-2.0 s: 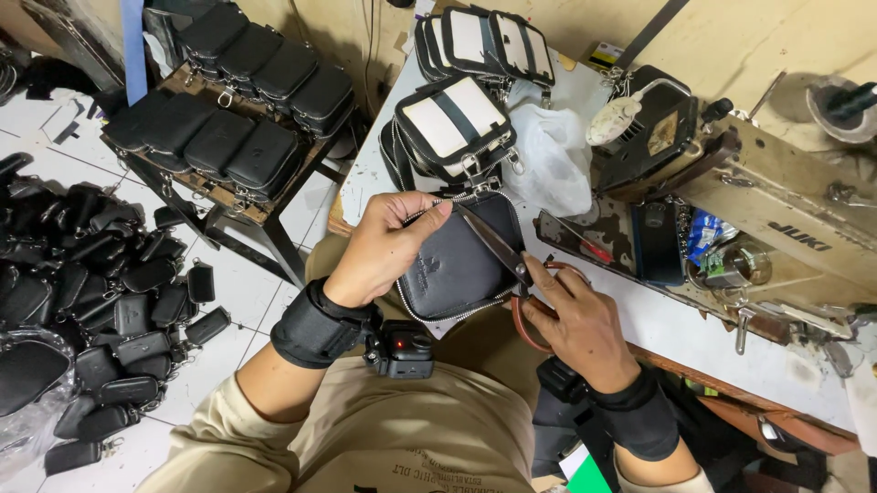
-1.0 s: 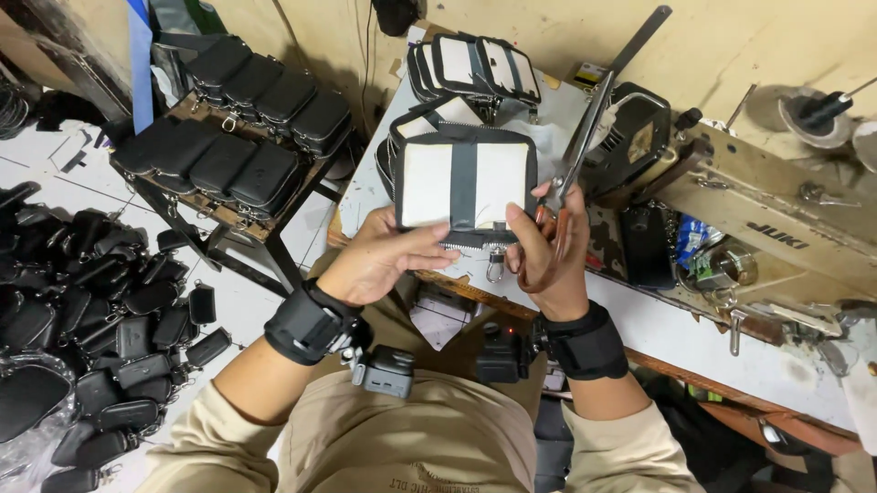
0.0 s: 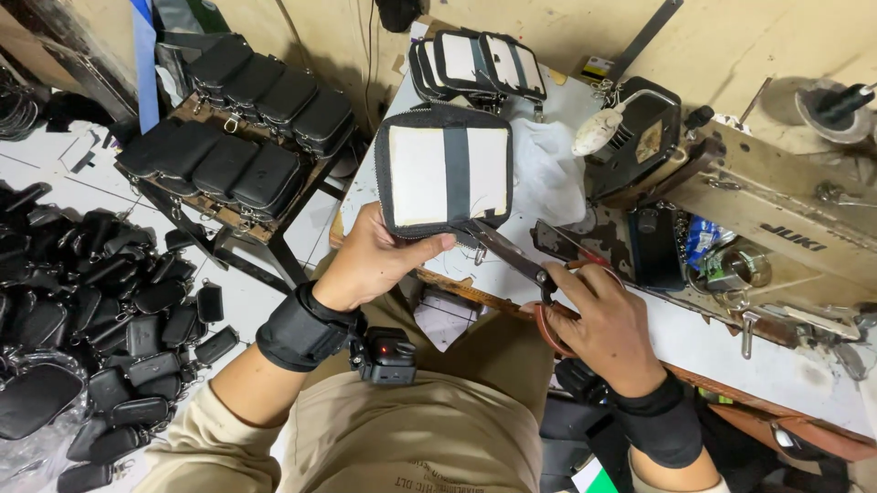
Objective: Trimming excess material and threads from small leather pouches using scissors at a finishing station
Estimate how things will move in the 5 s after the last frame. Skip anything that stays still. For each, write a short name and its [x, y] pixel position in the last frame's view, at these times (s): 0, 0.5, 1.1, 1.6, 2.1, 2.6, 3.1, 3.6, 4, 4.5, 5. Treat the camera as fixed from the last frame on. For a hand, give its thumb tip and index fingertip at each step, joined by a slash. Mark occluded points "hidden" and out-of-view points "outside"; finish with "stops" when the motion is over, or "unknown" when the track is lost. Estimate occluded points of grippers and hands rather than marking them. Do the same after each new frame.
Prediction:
red-handled scissors: [539, 275] [542, 281] [541, 284] [535, 282] [572, 264] [547, 267] [541, 256] [542, 255] [541, 242] [523, 250] [517, 257]
black pouch with white striped lining: [444, 173] [457, 185] [453, 187] [451, 184] [437, 122] [449, 130] [449, 134] [451, 133] [448, 124] stops
left hand: [454, 243]/[451, 205] [457, 255]/[460, 219] [451, 254]/[458, 220] [450, 248]/[456, 217] [450, 167]/[446, 148] [445, 163]/[438, 164] [411, 165]/[390, 160] [406, 169]/[387, 162] [393, 113]/[374, 107] [479, 40]/[449, 30] [476, 71]/[461, 54]
right hand: [544, 303]/[548, 269] [550, 303]/[547, 269] [550, 309]/[542, 273] [537, 304]/[527, 307] [552, 298]/[578, 272] [544, 301]/[554, 269] [549, 285]/[550, 260] [546, 285]/[550, 262] [550, 281]/[556, 257] [536, 301]/[546, 273] [531, 306]/[541, 282]

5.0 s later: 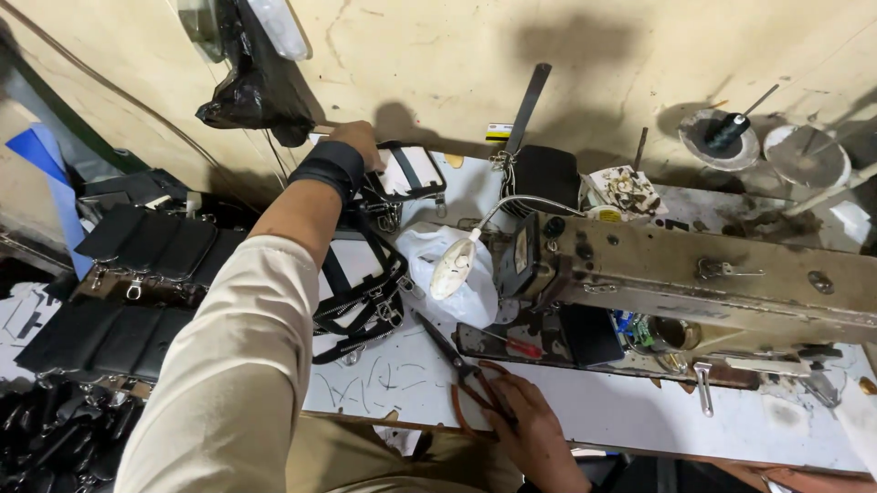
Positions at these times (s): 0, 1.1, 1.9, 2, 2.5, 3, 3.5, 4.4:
red-handled scissors: [460, 366] [474, 374] [454, 409] stops
black pouch with scuffed white striped lining: [404, 170] [388, 154] [304, 442] [294, 441] [257, 445] [268, 440] stops
left hand: [383, 167]/[365, 153] [356, 129]/[340, 130] [240, 413]/[245, 384] [227, 414]/[236, 374] [293, 456]/[304, 416] [290, 468]/[306, 432] [307, 463]/[318, 437] [312, 464]/[322, 449]
right hand: [489, 412]/[494, 381] [502, 418]/[503, 392] [423, 413]/[441, 341] [415, 409]/[441, 338] [349, 465]/[394, 396] [374, 438]/[379, 416] [343, 467]/[343, 463] [352, 458]/[345, 453]

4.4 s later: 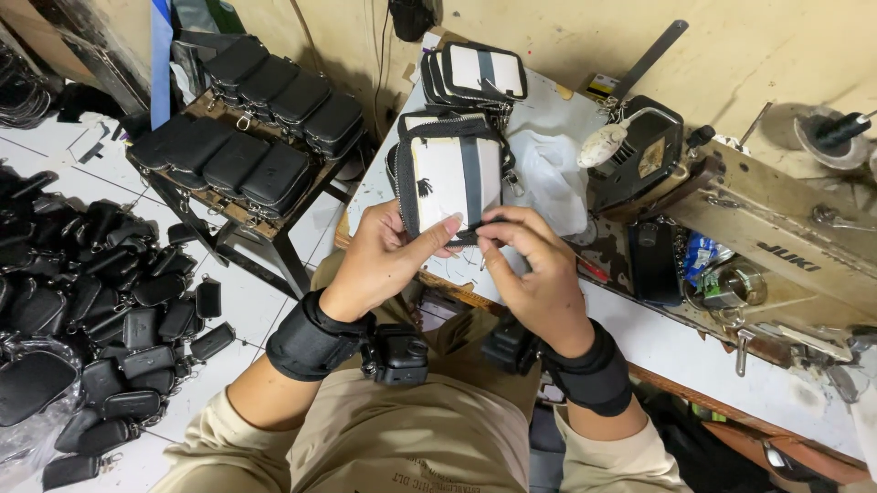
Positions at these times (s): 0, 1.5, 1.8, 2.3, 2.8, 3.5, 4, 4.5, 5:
red-handled scissors: [537, 263] [537, 263] [537, 263] [537, 263] [537, 263] [541, 271] [508, 301] [499, 289] [497, 285]
black pouch with scuffed white striped lining: [451, 183] [448, 188] [448, 191] [431, 191] [409, 183] [411, 177] [411, 173] [415, 174] [417, 178]
left hand: [463, 223]/[463, 223] [462, 216]/[462, 215] [460, 216]/[460, 215] [428, 213]/[430, 213] [416, 204]/[419, 202] [418, 194]/[420, 191] [416, 208]/[420, 197] [423, 215]/[428, 200] [432, 210]/[432, 202]
right hand: [483, 240]/[478, 234] [490, 235]/[484, 231] [481, 236]/[475, 234] [499, 230]/[507, 214] [520, 279]/[533, 250] [545, 304]/[550, 274] [510, 338]/[516, 290] [504, 324]/[510, 275] [499, 321]/[503, 275]

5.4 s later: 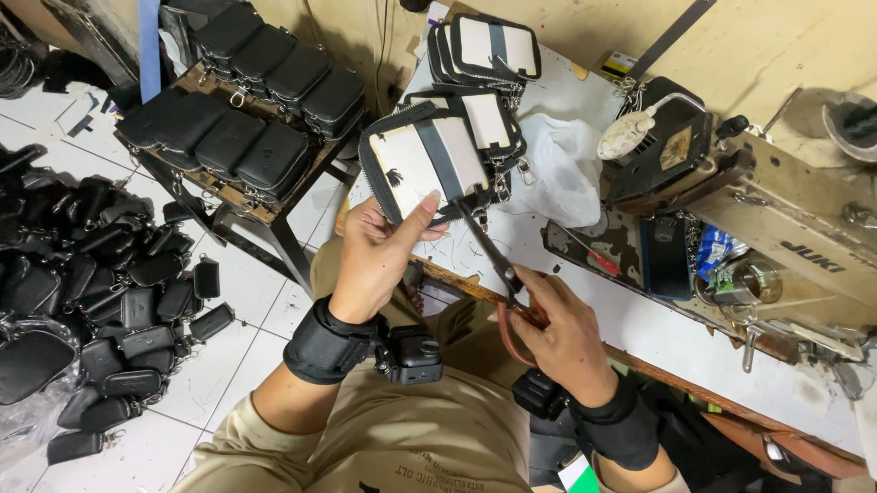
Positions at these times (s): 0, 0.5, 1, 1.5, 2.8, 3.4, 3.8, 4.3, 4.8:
red-handled scissors: [508, 277] [528, 284] [516, 282] [512, 280] [533, 284] [533, 284] hidden hidden hidden
black pouch with scuffed white striped lining: [425, 164] [424, 168] [431, 163] [433, 167] [472, 197] [484, 181] [481, 155] [460, 174] [469, 175]
left hand: [438, 196]/[437, 189] [425, 198]/[430, 188] [436, 209]/[438, 198] [443, 203]/[442, 194] [444, 230]/[451, 222] [457, 263]/[463, 252] [468, 250]/[466, 232] [459, 226]/[449, 244] [463, 227]/[459, 242]
right hand: [512, 316]/[511, 270] [534, 324]/[538, 279] [521, 319]/[525, 271] [515, 318]/[513, 271] [543, 241]/[540, 216] [533, 215]/[540, 202] [523, 206]/[532, 192] [491, 228]/[502, 197] [494, 230]/[494, 231]

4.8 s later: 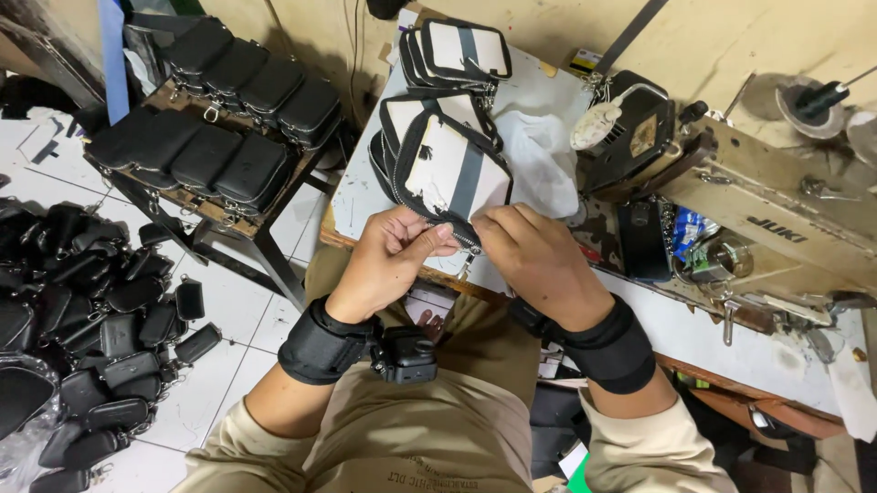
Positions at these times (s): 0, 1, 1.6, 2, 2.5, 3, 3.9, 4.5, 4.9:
black pouch with scuffed white striped lining: [452, 175] [448, 176] [437, 185] [435, 182] [439, 171] [444, 171] [442, 175] [435, 181] [433, 182]
left hand: [450, 226]/[446, 241] [445, 224]/[442, 236] [440, 232]/[444, 238] [438, 236]/[442, 239] [439, 227]/[440, 234] [439, 223]/[433, 237] [440, 229]/[427, 249] [434, 230]/[427, 250] [437, 230]/[435, 244]
right hand: [480, 227]/[479, 228] [465, 228]/[461, 225] [463, 235]/[467, 238] [467, 239]/[470, 238] [462, 240]/[458, 214] [478, 237]/[466, 234] [460, 237]/[459, 234] stops

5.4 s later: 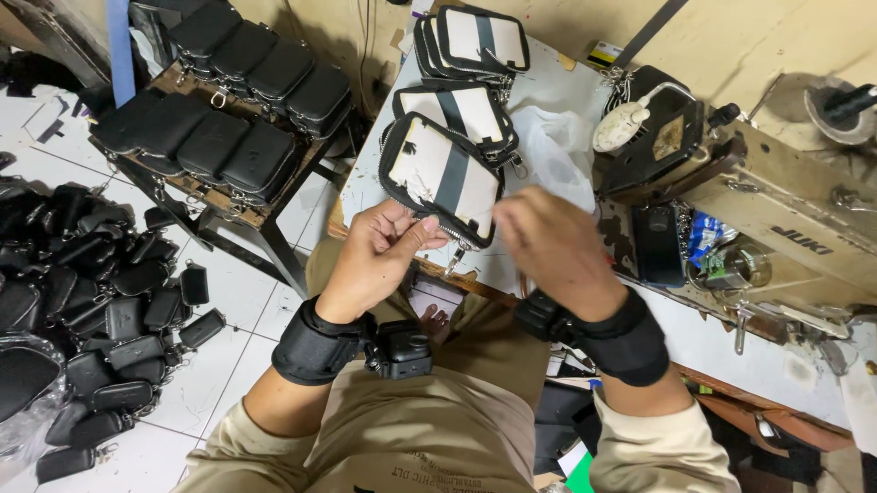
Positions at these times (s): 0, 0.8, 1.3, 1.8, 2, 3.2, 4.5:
red-handled scissors: hidden [544, 260] [522, 277] [514, 274] [518, 274] stops
black pouch with scuffed white striped lining: [440, 178] [419, 159] [428, 156] [435, 159] [437, 158] [483, 230] [468, 180]
left hand: [429, 223]/[430, 231] [414, 204]/[406, 225] [421, 216]/[415, 230] [429, 219]/[420, 241] [430, 220]/[421, 241] [411, 193]/[427, 176] [453, 215]/[465, 199]
right hand: [500, 219]/[498, 218] [553, 294]/[557, 255] [530, 314]/[522, 265] [522, 309]/[511, 262] [527, 309]/[520, 263] [515, 240]/[505, 258] [529, 222]/[524, 219]

